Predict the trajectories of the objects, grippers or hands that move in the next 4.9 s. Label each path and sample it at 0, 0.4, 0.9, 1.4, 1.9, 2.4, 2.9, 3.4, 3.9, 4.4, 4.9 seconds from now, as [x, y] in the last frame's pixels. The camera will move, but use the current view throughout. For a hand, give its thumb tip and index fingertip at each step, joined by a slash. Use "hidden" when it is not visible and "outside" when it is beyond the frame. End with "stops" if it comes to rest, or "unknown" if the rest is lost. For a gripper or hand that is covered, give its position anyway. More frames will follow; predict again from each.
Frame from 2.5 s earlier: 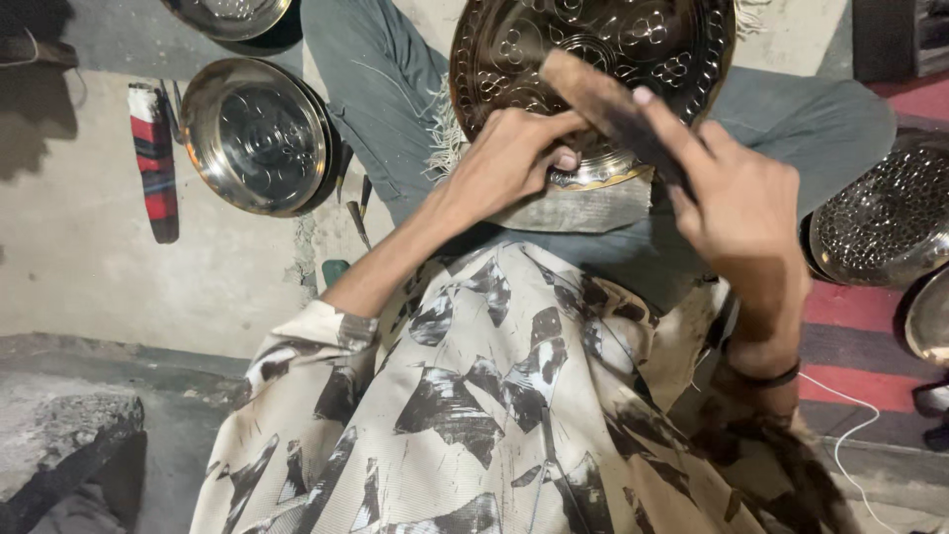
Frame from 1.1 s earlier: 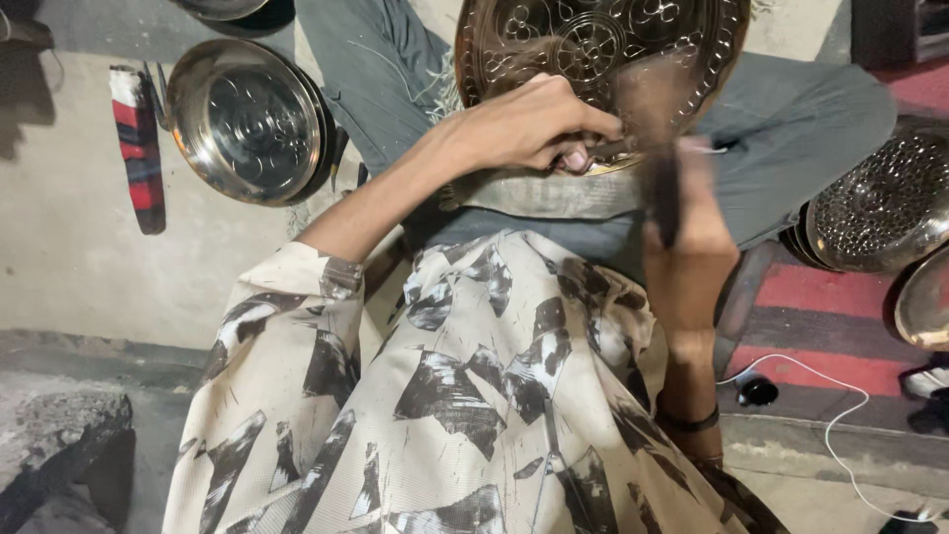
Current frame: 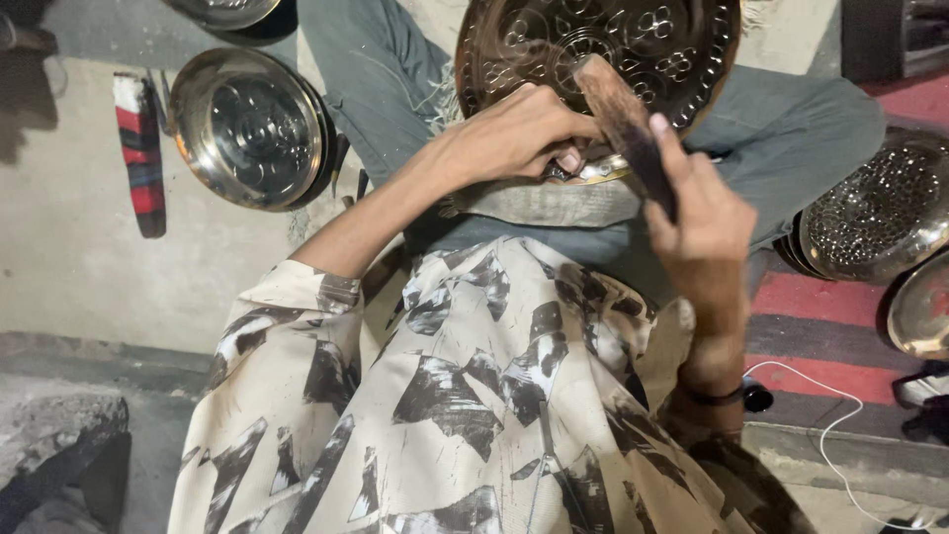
flat wooden mallet stick: [627, 131] [660, 57] [671, 56] [639, 140] [710, 130] [749, 108] [660, 81] [588, 95] [729, 103] [711, 153] [693, 164]
small metal punch: [584, 148] [566, 115] [557, 117] [595, 147] [597, 143] [598, 147] [577, 127] [532, 114] [578, 126] [588, 148] [588, 136]
left hand: [555, 154]/[601, 136] [547, 141]/[572, 108] [552, 136]/[564, 102] [563, 157]/[595, 140] [555, 151]/[602, 141] [555, 152]/[608, 137] [549, 138]/[581, 106] [536, 136]/[541, 99] [562, 139]/[586, 113] [550, 154]/[600, 139] [557, 149]/[598, 132]
right hand: [656, 188]/[688, 118] [671, 143]/[673, 40] [667, 138]/[679, 44] [646, 206]/[692, 136] [655, 193]/[749, 134] [648, 191]/[702, 145] [655, 181]/[654, 100] [669, 158]/[652, 48] [673, 187]/[750, 112] [656, 228]/[702, 156] [648, 225]/[723, 173]

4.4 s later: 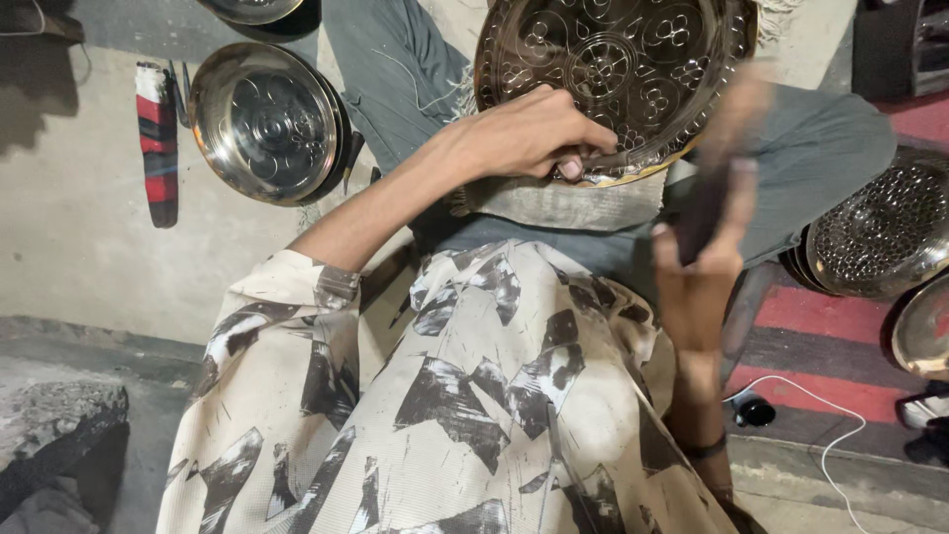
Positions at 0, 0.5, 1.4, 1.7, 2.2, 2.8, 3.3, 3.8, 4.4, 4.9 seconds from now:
flat wooden mallet stick: [721, 160] [703, 170] [636, 108] [645, 70] [634, 121] [709, 185] [802, 159] [730, 147] [611, 133] [895, 39]
small metal punch: [599, 153] [600, 140] [576, 129] [557, 115] [580, 132] [593, 158] [595, 140] [579, 125] [543, 132] [350, 28]
left hand: [562, 157]/[611, 144] [569, 152]/[610, 136] [559, 143]/[588, 116] [556, 136]/[568, 101] [571, 148]/[588, 119] [556, 159]/[612, 145] [565, 146]/[607, 130] [565, 141]/[578, 119] [540, 138]/[557, 115] [403, 20]/[393, 11]
right hand: [664, 233]/[712, 163] [656, 230]/[732, 180] [663, 182]/[697, 83] [681, 163]/[674, 62] [660, 178]/[703, 94] [639, 247]/[700, 192] [689, 207]/[822, 175] [672, 211]/[753, 154] [688, 187]/[669, 115] [767, 136]/[892, 44]

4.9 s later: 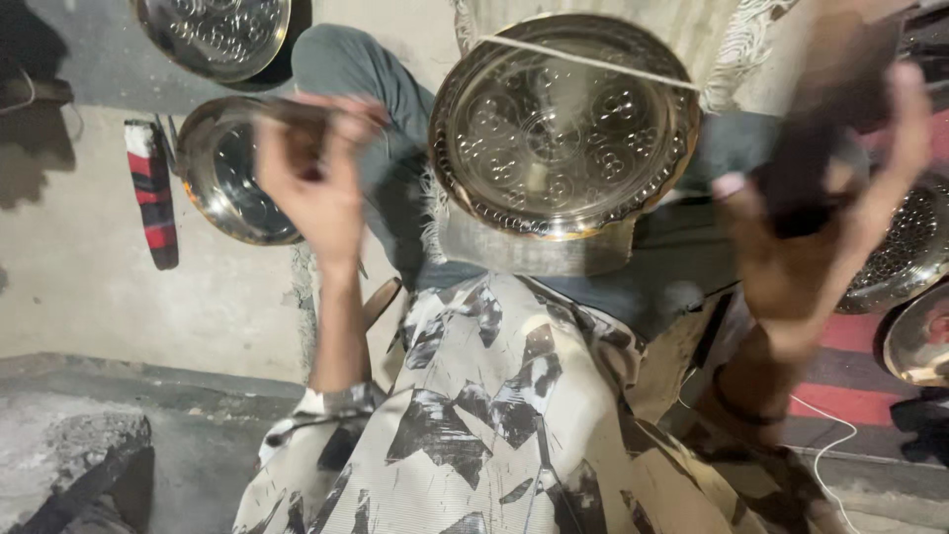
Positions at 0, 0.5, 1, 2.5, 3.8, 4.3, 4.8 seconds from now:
engraved brass plate: [562, 128] [562, 128] [563, 128] [529, 272] outside outside outside
flat wooden mallet stick: [823, 111] [719, 193] hidden hidden hidden hidden hidden
small metal punch: [304, 126] outside outside [401, 15] [403, 15] [410, 7] [407, 2]
left hand: [354, 112]/[344, 105] outside outside [423, 3]/outside outside outside outside
right hand: [711, 195]/[822, 114] [694, 213]/[734, 188] [669, 166]/[674, 153] [533, 271]/[533, 287] outside outside outside

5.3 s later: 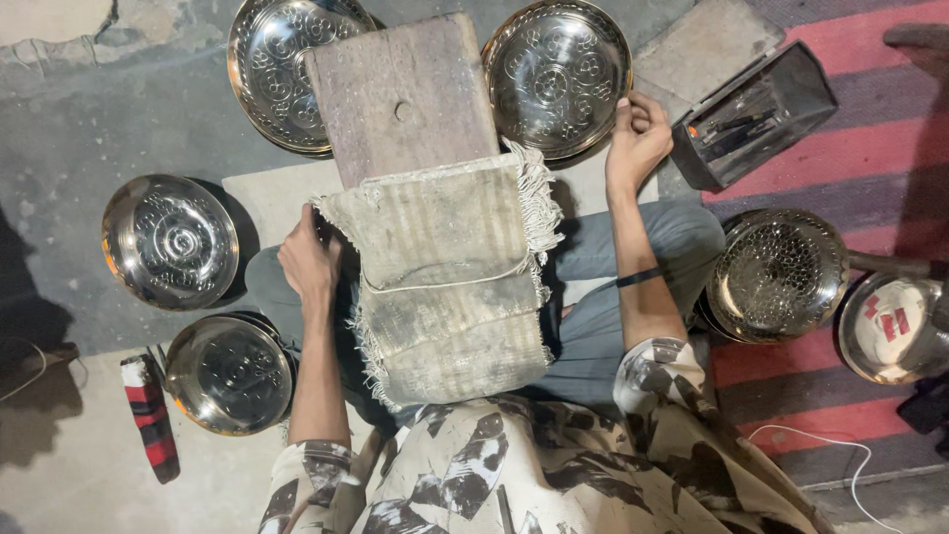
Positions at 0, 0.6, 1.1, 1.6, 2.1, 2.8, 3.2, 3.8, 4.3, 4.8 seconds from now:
engraved brass plate: [169, 242] [169, 242] [169, 242] [169, 242] [169, 242] [165, 240] [152, 270] [298, 283] [494, 302] [449, 295]
small metal punch: [319, 224] [320, 224] [310, 227] [274, 234] [235, 242] [150, 338] [95, 343] [149, 327] [210, 310] [287, 289]
left hand: [338, 218]/[312, 181] [337, 214]/[318, 191] [320, 209]/[308, 198] [294, 99]/[243, 128] [228, 194]/[216, 203] [173, 285]/[120, 325] [103, 321]/[38, 334] unknown
right hand: [625, 60]/[636, 51] [676, 130]/[697, 94] [606, 179]/[617, 156] [583, 180]/[589, 171] [586, 176]/[597, 173] [589, 187]/[586, 178] [590, 194]/[585, 184] [593, 194]/[590, 184] [592, 202]/[590, 191] [576, 221]/[578, 202]

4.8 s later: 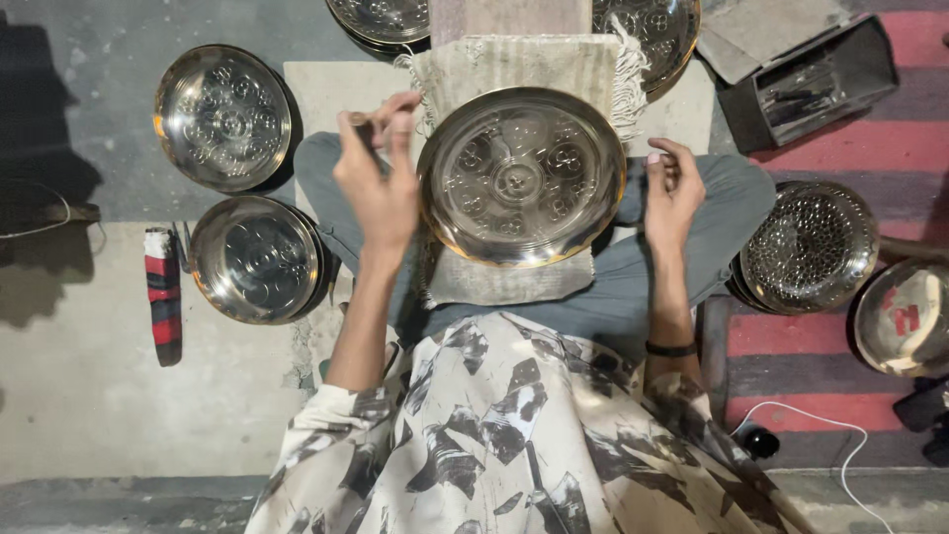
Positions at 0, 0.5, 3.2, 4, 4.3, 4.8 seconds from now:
small metal punch: [366, 136] [391, 142] [425, 115] [331, 147] [324, 213] [457, 226]
left hand: [410, 115]/[394, 116] [425, 149]/[405, 136] [479, 88]/[450, 114] [366, 127]/[356, 138] [351, 201]/[323, 180] [466, 247]/[464, 213]
right hand: [645, 141]/[649, 124] [584, 160]/[600, 133] unknown

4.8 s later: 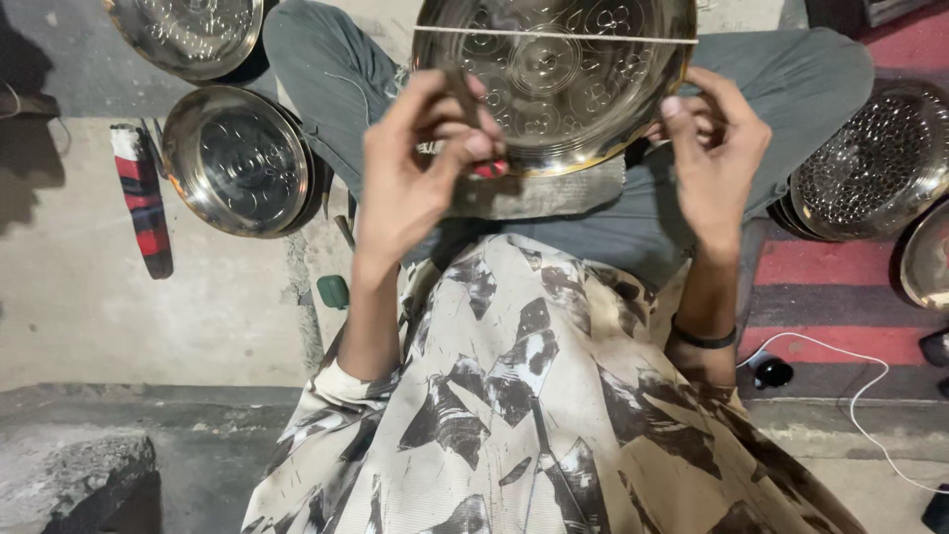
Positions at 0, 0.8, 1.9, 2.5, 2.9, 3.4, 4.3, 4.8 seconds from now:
flat wooden mallet stick: hidden [754, 65] [631, 44] [656, 93] [748, 128] [697, 70] [604, 25] [593, 27]
small metal punch: [469, 107] [589, 121] [584, 116] [610, 131] [627, 141] [603, 110] [564, 123] [539, 126]
left hand: [480, 135]/[478, 90] [582, 130]/[596, 102] [584, 134]/[585, 118] [603, 145]/[618, 112] [585, 150]/[621, 138] [595, 132]/[609, 97] [566, 141]/[574, 113] [570, 142]/[555, 128]
right hand: [679, 95]/[686, 70] [730, 93]/[748, 90] [704, 104]/[656, 23] [718, 141]/[726, 61] [715, 164]/[736, 90] [719, 124]/[766, 56] [694, 88]/[657, 6] [701, 99]/[635, 23]

